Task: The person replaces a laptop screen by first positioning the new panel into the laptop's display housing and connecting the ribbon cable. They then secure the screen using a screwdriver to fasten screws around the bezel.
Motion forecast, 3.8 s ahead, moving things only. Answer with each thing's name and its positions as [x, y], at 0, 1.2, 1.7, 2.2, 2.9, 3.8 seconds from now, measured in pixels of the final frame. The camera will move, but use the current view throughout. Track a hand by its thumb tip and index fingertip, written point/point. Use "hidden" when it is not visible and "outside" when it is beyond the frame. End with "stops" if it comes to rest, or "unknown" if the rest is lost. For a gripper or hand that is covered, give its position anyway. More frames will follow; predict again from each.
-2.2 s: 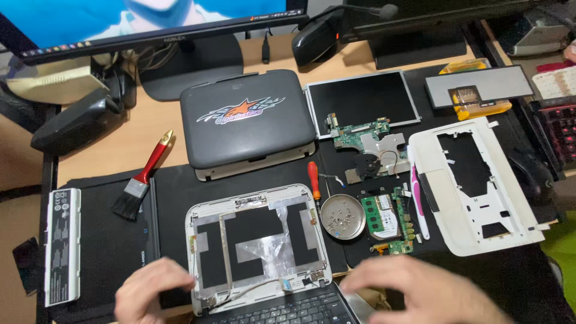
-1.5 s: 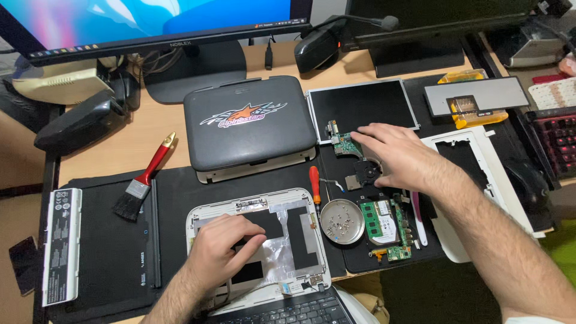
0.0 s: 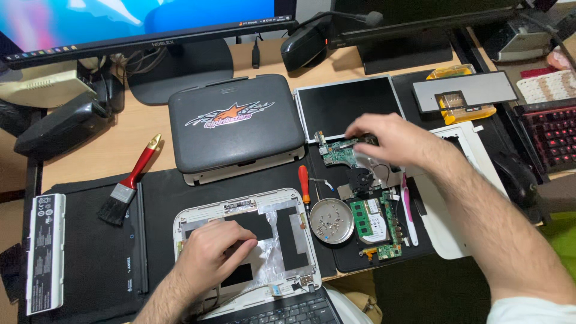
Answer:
silver-framed LCD panel: [349, 106] [345, 108] [348, 95] [280, 109] [246, 117] [246, 117]
silver-framed LCD panel: hidden hidden [337, 117] [337, 117] [337, 117] [347, 104]
right hand: [355, 151]/[349, 136] [340, 146]/[306, 89] [344, 133]/[311, 75] [283, 149]/[238, 92] [312, 126]/[297, 94] [343, 143]/[310, 97]

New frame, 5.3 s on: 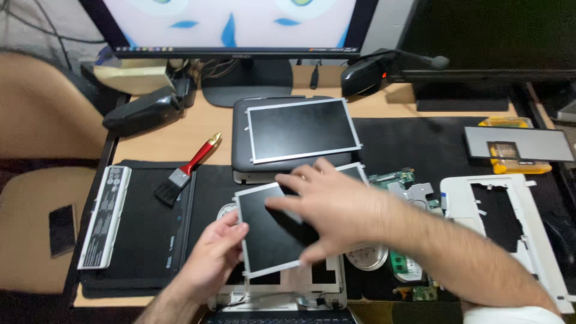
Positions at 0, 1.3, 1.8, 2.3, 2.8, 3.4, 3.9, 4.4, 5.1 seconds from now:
silver-framed LCD panel: [302, 130] [433, 135] [404, 125] [394, 135] stops
silver-framed LCD panel: [301, 219] [269, 257] [270, 260] [273, 259] [265, 253] [248, 255] [260, 301] [293, 289] [290, 300]
open laptop with empty display housing: [279, 295] [279, 295] [279, 295] [279, 295] [279, 295] [279, 295] [279, 295] [279, 295] [266, 314]
left hand: [249, 226]/[262, 210] [197, 255]/[211, 235] [195, 257]/[213, 238] [202, 256]/[219, 237] [208, 258]/[228, 238] [206, 254]/[217, 238] [192, 320]/[211, 313] [198, 257]/[208, 221] [211, 256]/[221, 232]
right hand: [304, 265]/[264, 201] [436, 177]/[412, 120] [407, 164]/[378, 111] [401, 169]/[366, 115] [359, 232]/[356, 189] [353, 264]/[359, 255] [350, 318]/[341, 315] [377, 314]/[384, 300] outside

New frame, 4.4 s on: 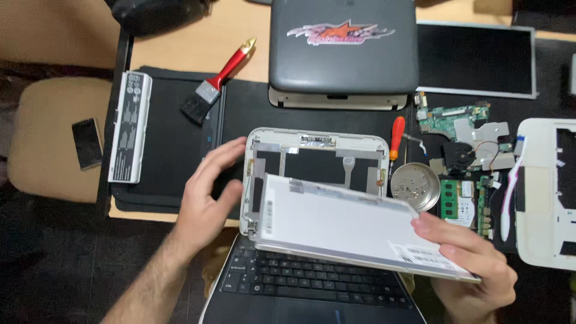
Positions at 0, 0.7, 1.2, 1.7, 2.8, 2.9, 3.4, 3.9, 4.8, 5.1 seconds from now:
silver-framed LCD panel: [351, 229] [348, 230] [331, 239] [306, 256] [300, 242] stops
open laptop with empty display housing: [315, 257] [312, 239] [311, 192] [309, 183] [319, 169] [316, 169] [310, 161] stops
display ribbon cable with blue tab: [326, 238] [326, 238] [326, 238] [326, 238] [326, 238] [326, 238] [333, 201] [337, 174] [328, 178] [326, 180]
left hand: [239, 185]/[246, 147] [246, 184]/[255, 161] [228, 146]/[245, 142] [230, 137]/[240, 117] [316, 130]/[329, 91] [318, 114]/[325, 75] [338, 204]/[328, 187] [328, 186]/[322, 187] [322, 195]/[320, 193] [322, 196]/[321, 195]
right hand: [436, 262]/[447, 249] [416, 275]/[439, 276] [426, 270]/[428, 260] [389, 278]/[388, 265] [368, 261]/[366, 261] [368, 262]/[366, 261] [361, 260]/[360, 259] [367, 268]/[356, 263] [333, 198]/[332, 196] [330, 203]/[330, 196]

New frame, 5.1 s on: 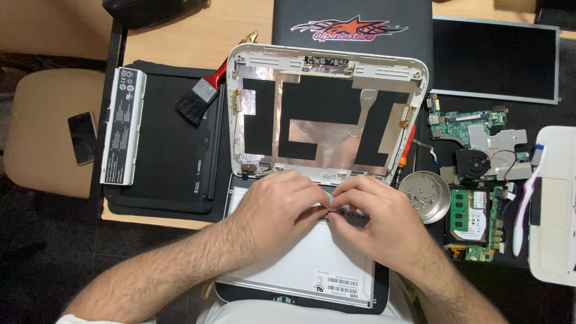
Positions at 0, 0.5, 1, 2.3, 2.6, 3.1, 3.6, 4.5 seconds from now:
display ribbon cable with blue tab: [328, 198] [328, 200] [329, 206] [326, 208] stops
left hand: [324, 207]/[323, 207] [310, 281]/[311, 220] [300, 304]/[313, 217] [304, 302]/[308, 216] [303, 302]/[309, 216] [303, 301]/[308, 216] [304, 297]/[306, 215] [300, 299]/[305, 215]
right hand: [332, 214]/[333, 207] [334, 208]/[337, 208] [332, 211]/[329, 202] [331, 213]/[324, 201] [329, 213]/[322, 201] [332, 213]/[323, 202] [330, 212]/[321, 201] [326, 217]/[324, 207]

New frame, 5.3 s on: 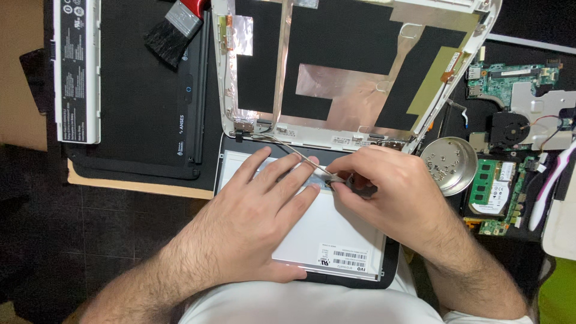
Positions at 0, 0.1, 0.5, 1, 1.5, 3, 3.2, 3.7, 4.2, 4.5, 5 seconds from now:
right hand: [337, 182]/[332, 174] [337, 184]/[333, 173] [346, 180]/[338, 171] [344, 184]/[334, 168] [339, 182]/[332, 168] [346, 183]/[338, 165] [338, 188]/[331, 164] [340, 186]/[325, 170] [347, 184]/[321, 167] [345, 184]/[322, 169] [367, 188]/[360, 165]

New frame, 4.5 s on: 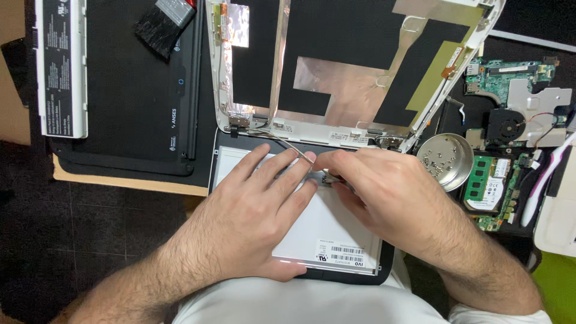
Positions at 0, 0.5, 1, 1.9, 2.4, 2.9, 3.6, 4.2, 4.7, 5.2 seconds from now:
left hand: [304, 270]/[310, 182] [303, 272]/[310, 183] [301, 272]/[311, 182] [301, 273]/[311, 183] [303, 272]/[313, 181] [307, 271]/[310, 184] [309, 281]/[314, 182] [294, 272]/[296, 194] [198, 200]/[224, 188] [203, 224]/[223, 199]
right hand: [343, 180]/[320, 166] [365, 184]/[359, 161] [341, 175]/[344, 166] [337, 181]/[334, 172] [346, 189]/[324, 162] [350, 185]/[324, 176] [330, 204]/[336, 187] [333, 239]/[335, 192] [401, 232]/[382, 224] [385, 252]/[388, 242]

